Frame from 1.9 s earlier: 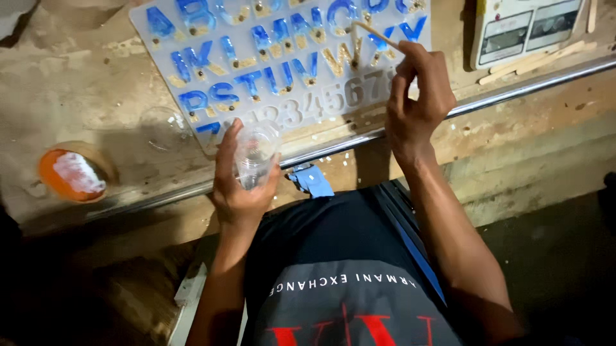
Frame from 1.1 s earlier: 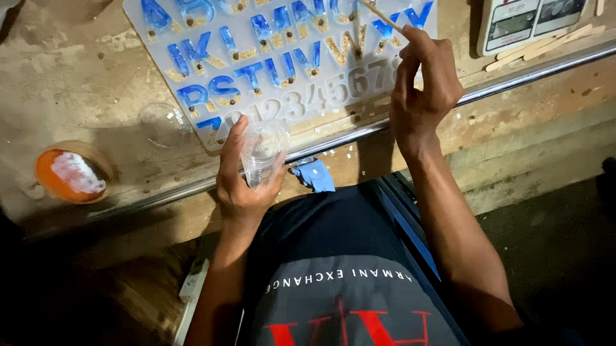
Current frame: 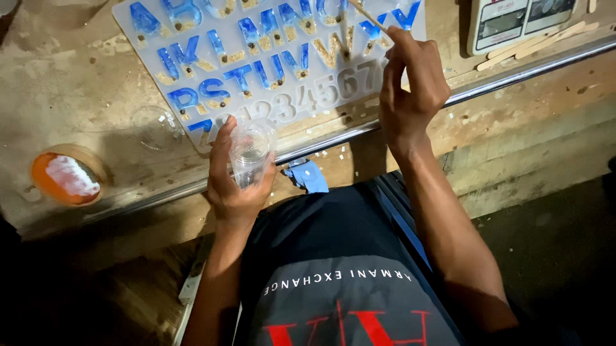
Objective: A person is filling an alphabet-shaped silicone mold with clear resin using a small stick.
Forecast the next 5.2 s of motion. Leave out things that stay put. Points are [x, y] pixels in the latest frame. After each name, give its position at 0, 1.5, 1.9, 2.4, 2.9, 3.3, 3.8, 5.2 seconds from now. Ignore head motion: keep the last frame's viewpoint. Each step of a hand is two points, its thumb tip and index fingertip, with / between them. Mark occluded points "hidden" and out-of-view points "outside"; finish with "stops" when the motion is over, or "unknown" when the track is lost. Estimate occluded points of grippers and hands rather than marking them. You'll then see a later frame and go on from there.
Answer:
small clear plastic cup: [251, 151] [249, 151] [249, 151] [249, 142] [257, 104] [264, 104] [269, 112] [267, 94]
wooden craft stick: [372, 19] [365, 38] [364, 34] [363, 31] [365, 33] [362, 34] [364, 31] [372, 18]
left hand: [268, 146]/[227, 138] [270, 153]/[234, 135] [271, 151]/[228, 132] [263, 148]/[225, 133] [273, 100]/[256, 69] [279, 104]/[263, 79] [282, 115]/[262, 98] [278, 100]/[264, 67]
right hand: [399, 47]/[389, 37] [396, 59]/[383, 49] [395, 58]/[382, 48] [394, 52]/[387, 42] [399, 50]/[386, 40] [396, 53]/[385, 43] [398, 50]/[387, 40] [406, 44]/[392, 27]

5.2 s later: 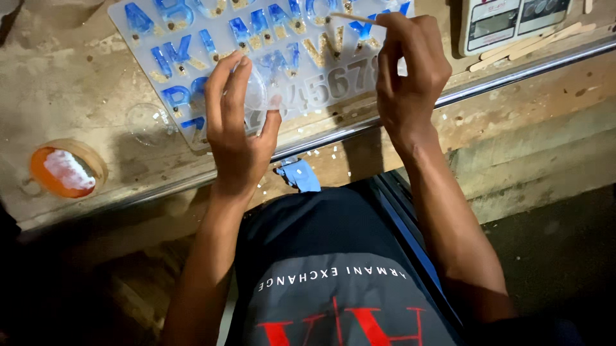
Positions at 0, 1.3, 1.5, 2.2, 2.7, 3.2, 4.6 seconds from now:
small clear plastic cup: [254, 92] [290, 65] [289, 54] [255, 108] [255, 117] [255, 117] [258, 112]
wooden craft stick: [357, 18] [338, 60] [363, 39] [348, 23] [346, 22] [340, 20] [376, 33]
left hand: [266, 99]/[249, 65] [289, 71]/[288, 35] [282, 69]/[283, 30] [272, 109]/[235, 84] [268, 119]/[233, 99] [272, 117]/[235, 99] [276, 121]/[240, 98]
right hand: [392, 44]/[376, 26] [375, 49]/[358, 50] [402, 37]/[387, 33] [376, 28]/[364, 25] [372, 29]/[360, 25] [362, 29]/[352, 23] [413, 51]/[403, 36]

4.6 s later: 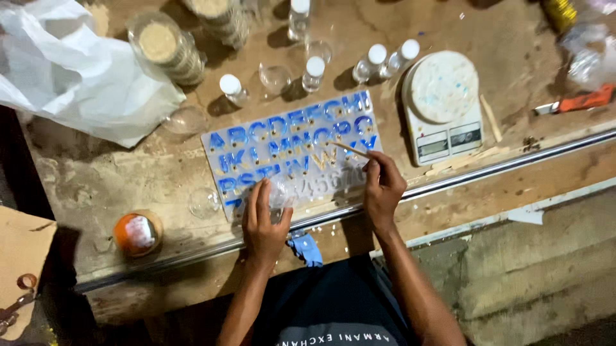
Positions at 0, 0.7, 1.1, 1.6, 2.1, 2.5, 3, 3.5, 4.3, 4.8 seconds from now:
small clear plastic cup: [279, 193] [289, 207] [288, 216] [290, 215] [293, 193] [288, 183] [280, 196] stops
wooden craft stick: [353, 150] [317, 202] [309, 201] [317, 199] [331, 182] [351, 150] [339, 148] stops
left hand: [290, 200]/[270, 183] [295, 214]/[283, 193] [292, 220]/[283, 203] [297, 215]/[296, 199] [295, 203]/[288, 177] [296, 190]/[285, 161] [289, 206]/[264, 188] [286, 205]/[268, 186] stops
right hand: [376, 160]/[370, 152] [341, 201]/[331, 199] [334, 200]/[324, 198] [343, 192]/[332, 190] [355, 181]/[344, 176] [375, 153]/[365, 147] [354, 155]/[346, 149] [350, 156]/[342, 148] [348, 155]/[336, 149] [353, 155]/[342, 150]

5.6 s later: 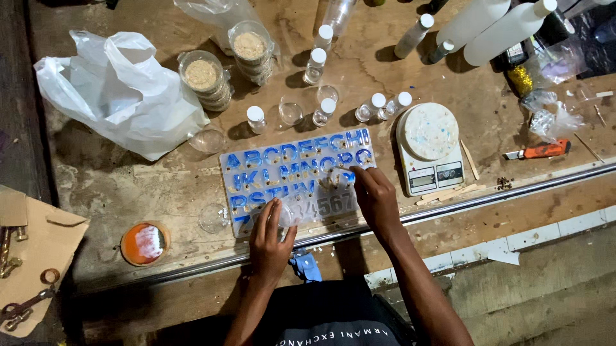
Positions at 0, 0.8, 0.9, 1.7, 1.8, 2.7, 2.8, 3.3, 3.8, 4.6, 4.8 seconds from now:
wooden craft stick: [345, 168] [344, 172] [343, 170] [340, 176] [341, 175] [336, 178] [336, 177] [344, 178] [338, 176] [344, 173] [347, 174]
right hand: [359, 176]/[350, 170] [358, 179]/[349, 173] [358, 180]/[348, 173] [357, 194]/[352, 181] [354, 194]/[351, 180] [349, 196]/[345, 181] [350, 196]/[346, 181] [357, 195]/[352, 182] [350, 195]/[345, 178] [354, 193]/[351, 176] [356, 193]/[353, 175]

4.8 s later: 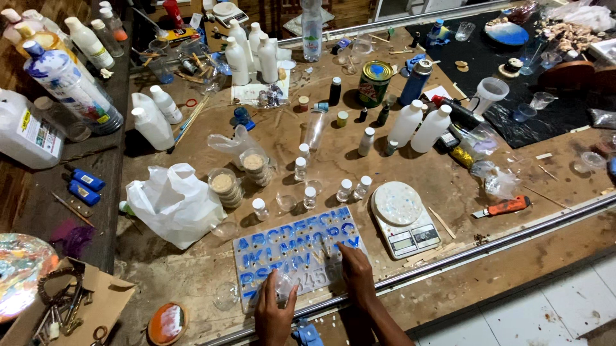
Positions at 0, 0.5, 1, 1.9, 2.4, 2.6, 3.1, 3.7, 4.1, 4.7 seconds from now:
small clear plastic cup: [284, 284] [284, 284] [284, 285] [285, 284] [283, 284] [281, 284] [286, 286] [313, 286] [322, 288] [305, 289]
wooden craft stick: [335, 243] [338, 244] [336, 246] [336, 246] [340, 243] [337, 240] [344, 244] [324, 273] [334, 267] [326, 276]
left hand: [295, 289]/[274, 270] [295, 289]/[273, 270] [297, 290]/[275, 270] [296, 289]/[276, 269] [295, 288]/[275, 269] [292, 291]/[275, 270] [295, 298]/[278, 271] [316, 292]/[305, 264] [328, 295]/[315, 269] [312, 295]/[299, 267]
right hand: [346, 259]/[338, 242] [347, 258]/[340, 245] [346, 259]/[339, 247] [345, 259]/[340, 248] [351, 258]/[346, 245] [352, 256]/[347, 244] [363, 251]/[356, 244] [339, 277]/[332, 270] [346, 271]/[340, 266] [339, 274]/[331, 273]

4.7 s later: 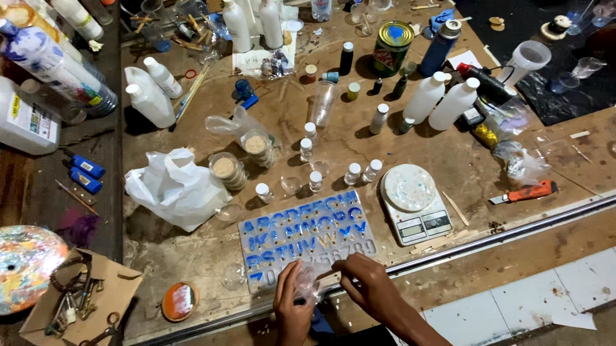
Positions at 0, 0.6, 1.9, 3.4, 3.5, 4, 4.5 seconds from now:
small clear plastic cup: [306, 282] [324, 282] [324, 271] [328, 270] [329, 268] [343, 263] [341, 261]
wooden craft stick: [326, 274] [342, 285] [342, 262] [349, 262] [351, 262] [364, 261] [381, 271]
left hand: [313, 286]/[300, 260] [332, 292]/[324, 265] [331, 274]/[328, 253] [336, 270]/[332, 251] [338, 269]/[332, 250] [356, 271]/[341, 247] [355, 267]/[339, 246]
right hand: [341, 272]/[332, 270] [352, 287]/[348, 285] [364, 270]/[352, 262] [368, 267]/[360, 261] [371, 270]/[362, 263] [386, 271]/[377, 261] [406, 280]/[394, 272]

